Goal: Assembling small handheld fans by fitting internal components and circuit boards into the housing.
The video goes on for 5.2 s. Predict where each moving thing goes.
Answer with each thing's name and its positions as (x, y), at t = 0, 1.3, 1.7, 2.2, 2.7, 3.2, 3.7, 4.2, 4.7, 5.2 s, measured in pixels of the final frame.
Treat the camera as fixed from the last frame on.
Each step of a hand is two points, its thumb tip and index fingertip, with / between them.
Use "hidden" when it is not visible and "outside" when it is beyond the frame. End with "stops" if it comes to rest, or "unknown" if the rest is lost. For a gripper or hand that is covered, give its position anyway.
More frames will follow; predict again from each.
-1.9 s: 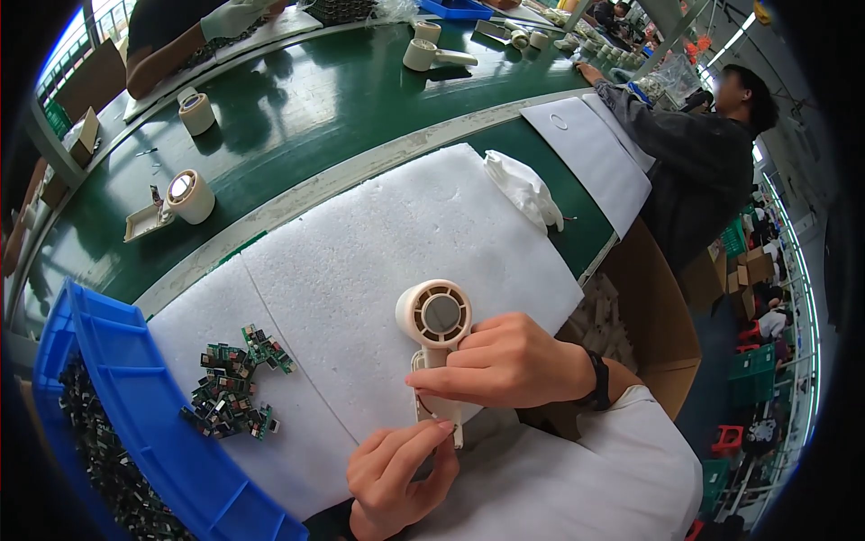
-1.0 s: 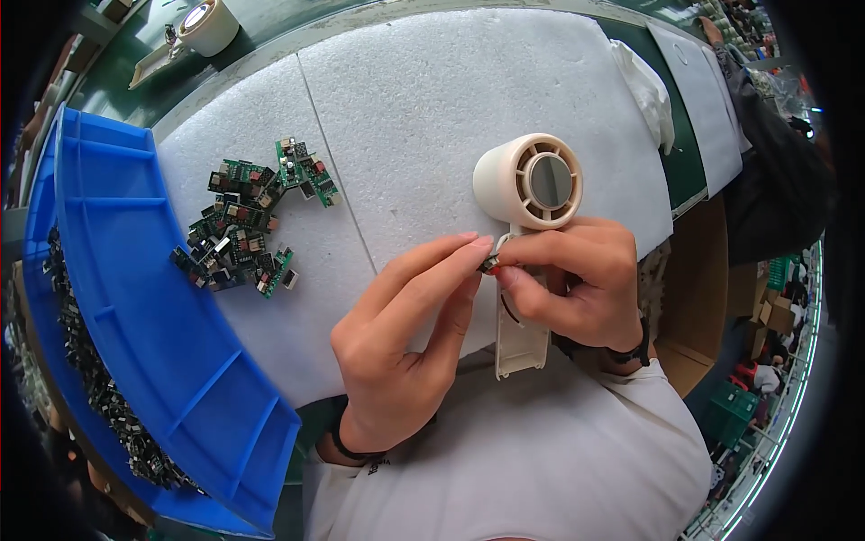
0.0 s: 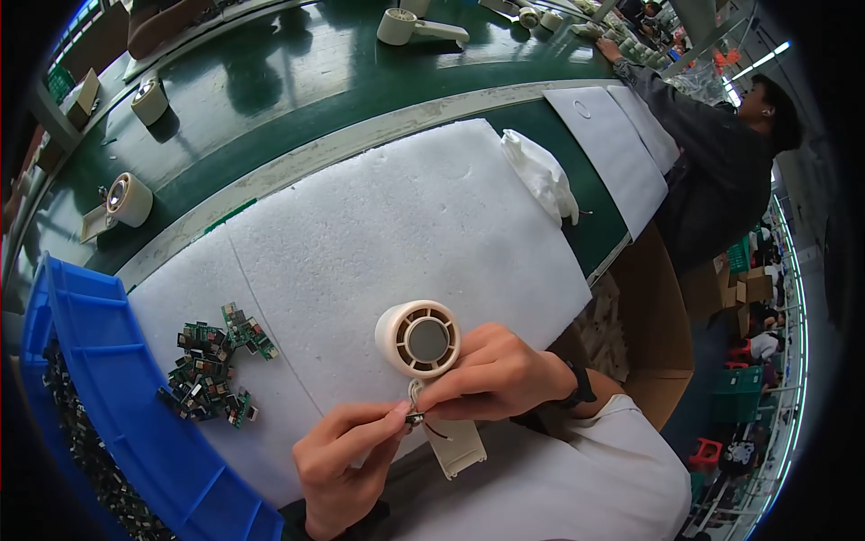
cream handheld fan housing: (427, 368) (429, 362) (430, 351) (426, 350) (422, 356) stops
small green circuit board: (415, 418) (417, 415) (409, 392) (400, 393) stops
left hand: (397, 429)/(405, 409) (393, 428)/(406, 410) (383, 412)/(393, 384) (378, 414)/(385, 386) stops
right hand: (432, 418)/(420, 404) (429, 425)/(421, 401) (459, 414)/(448, 391) (448, 432)/(427, 430) (437, 426)/(429, 416) (446, 420)/(431, 418) (423, 424)/(411, 416) (443, 391)/(428, 386) (422, 421)/(408, 418) (436, 396)/(425, 390)

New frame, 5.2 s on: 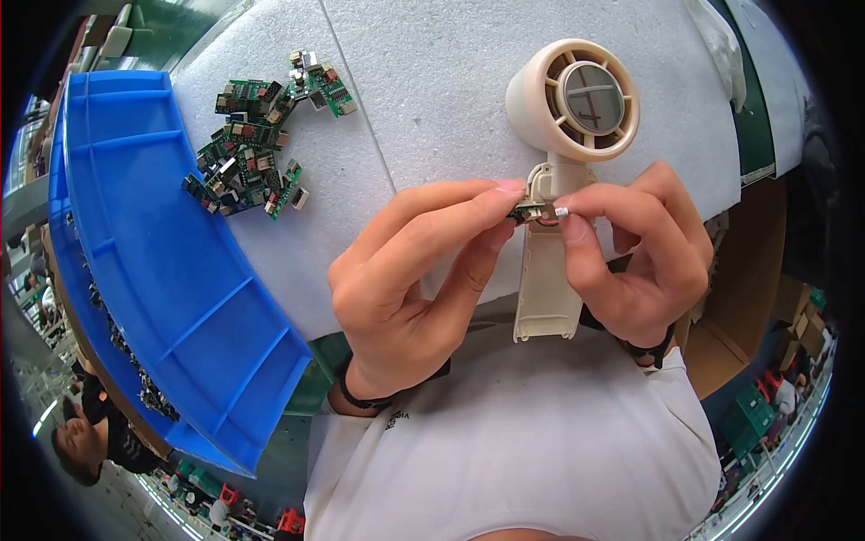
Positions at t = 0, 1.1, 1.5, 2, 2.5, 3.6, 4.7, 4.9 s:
cream handheld fan housing: (568, 160) (577, 153) (582, 162) outside hidden hidden hidden hidden
small green circuit board: (527, 212) (536, 226) (498, 223) outside outside outside hidden hidden
small green circuit board: hidden hidden hidden hidden (357, 95) (408, 117) (396, 127) (387, 148)
left hand: (491, 235)/(505, 190) (492, 247)/(513, 217) (454, 215)/(471, 158) (425, 173)/(371, 122) (430, 183)/(379, 133) (438, 170)/(438, 147) (388, 152)/(389, 122) (379, 166)/(379, 139)
right hand: (567, 230)/(563, 211) (543, 235)/(545, 215) (582, 184)/(579, 116) outside unknown

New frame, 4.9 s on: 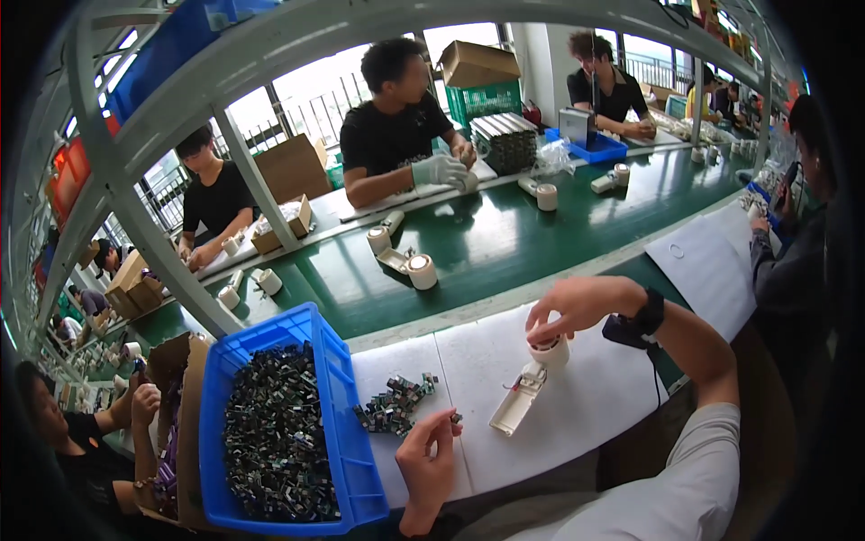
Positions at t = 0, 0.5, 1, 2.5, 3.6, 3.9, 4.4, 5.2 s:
cream handheld fan housing: (534, 375) (531, 378) (547, 359) (545, 391) (545, 397) (542, 397) (543, 401) (547, 408)
small green circuit board: (454, 418) (462, 429) (513, 424) (536, 445) (506, 436) (502, 443) (517, 431) (529, 440)
left hand: (451, 423)/(452, 412) (460, 426)/(458, 415) (511, 434)/(513, 409) (530, 474)/(545, 450) (505, 467)/(505, 438) (504, 454)/(496, 430) (510, 445)/(511, 419) (509, 459)/(523, 434)
right hand: (535, 342)/(538, 334) (539, 359)/(544, 337) (545, 398)/(531, 382) (533, 430)/(533, 417) (539, 426)/(530, 418) (536, 427)/(531, 418) (536, 434)/(536, 423) (544, 446)/(546, 432)

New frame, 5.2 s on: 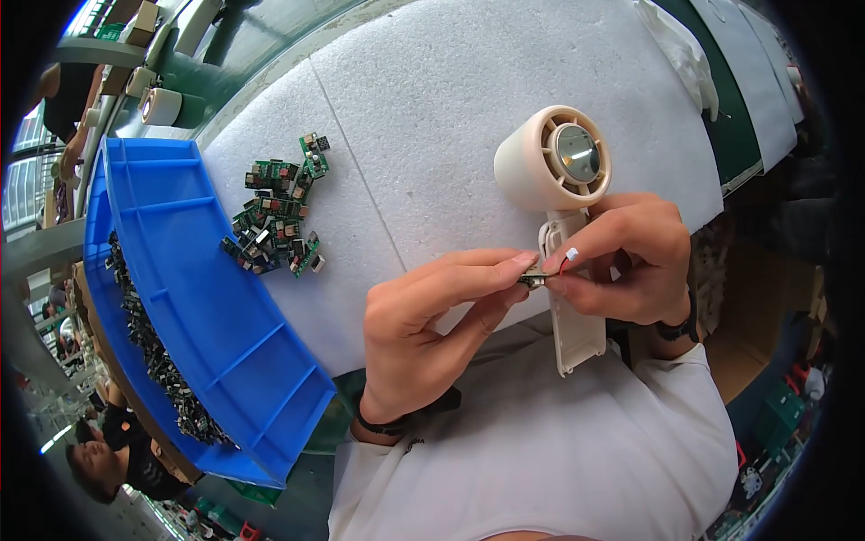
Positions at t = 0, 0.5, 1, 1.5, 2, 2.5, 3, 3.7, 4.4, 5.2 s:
cream handheld fan housing: (561, 203) (551, 205) (546, 199) (544, 199) (542, 199) (537, 200) (533, 200) (519, 199) outside outside
small green circuit board: (532, 279) (536, 286) (536, 273) (529, 268) (524, 268) (526, 273) (516, 269) (532, 253) outside outside
small green circuit board: hidden hidden hidden hidden hidden hidden hidden hidden (326, 250) (336, 271)
left hand: (495, 298)/(518, 261) (505, 299)/(530, 263) (507, 294)/(527, 255) (501, 288)/(517, 250) (492, 284)/(512, 250) (499, 287)/(519, 258) (498, 281)/(516, 253) (485, 286)/(489, 254) (351, 274)/(341, 243) (349, 298)/(348, 275)
right hand: (556, 280)/(564, 263) (547, 279)/(554, 256) (557, 277)/(556, 255) (567, 272)/(564, 258) (564, 265)/(564, 257) (561, 264)/(555, 258) (549, 265)/(539, 256) (551, 255)/(533, 229) outside outside

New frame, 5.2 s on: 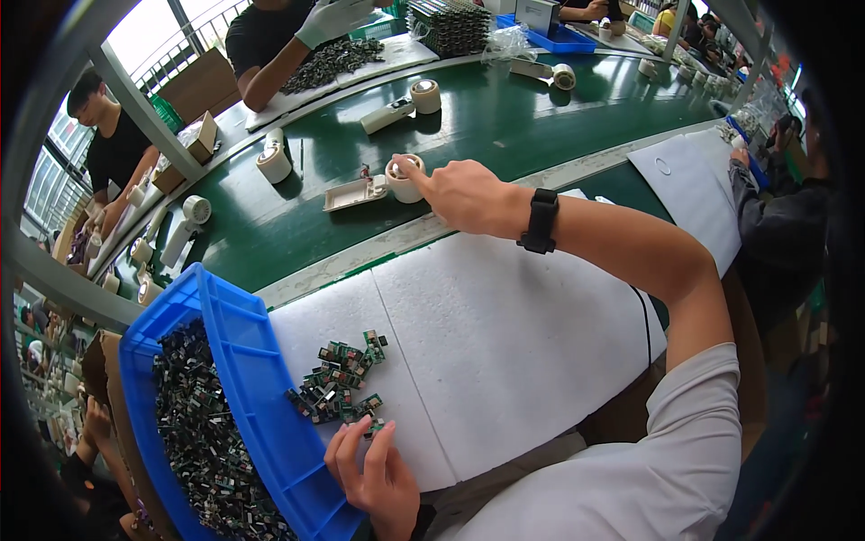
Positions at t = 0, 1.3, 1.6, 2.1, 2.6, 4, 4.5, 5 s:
cream handheld fan housing: (389, 184) (345, 201) stops
cream handheld fan housing: (551, 74) (542, 71) (533, 73) (562, 309) (555, 351) (565, 342) stops
small green circuit board: (373, 425) (439, 440) (433, 435) (452, 434) (513, 422) (541, 434) (539, 435) (514, 410)
left hand: (379, 445)/(385, 427) (431, 457)/(427, 442) (436, 448)/(426, 435) (452, 446)/(451, 433) (516, 429)/(511, 408) (521, 444)/(532, 420) (522, 446)/(534, 418) (502, 425)/(507, 398)
right hand: (436, 203)/(407, 156) (544, 82)/(561, 61) (541, 81)/(554, 68) (591, 289)/(554, 260) (579, 366)/(541, 340) (554, 378)/(543, 370) (549, 384)/(545, 366) (556, 374)/(546, 368)

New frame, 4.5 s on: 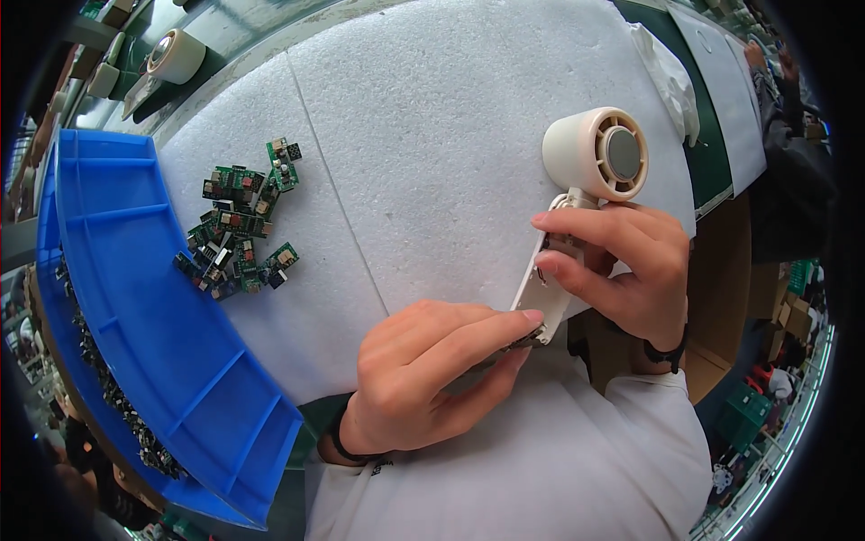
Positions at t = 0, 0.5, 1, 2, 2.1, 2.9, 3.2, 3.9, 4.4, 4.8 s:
cream handheld fan housing: (581, 193) (581, 193) (567, 206) (553, 218) (549, 223) (549, 228) (548, 238) (536, 229) (543, 240) (538, 234)
small green circuit board: (528, 338) (493, 294) (501, 289) (483, 289) (484, 288) (499, 302) (513, 321) (502, 303) (514, 324) (519, 317)
left hand: (500, 346)/(525, 314) (472, 311)/(484, 275) (468, 307)/(490, 270) (457, 307)/(464, 259) (464, 309)/(469, 262) (461, 320)/(488, 282) (476, 343)/(506, 300) (462, 325)/(494, 288) (478, 344)/(507, 303) (483, 338)/(513, 299)
right hand: (548, 254)/(549, 226) (560, 241)/(548, 230) (547, 272)/(543, 257) (538, 289)/(522, 277) (533, 296)/(520, 286) (532, 300)/(525, 289) (533, 326)/(539, 302) (519, 312)/(523, 286) (522, 338)/(534, 304) (517, 335)/(531, 297)

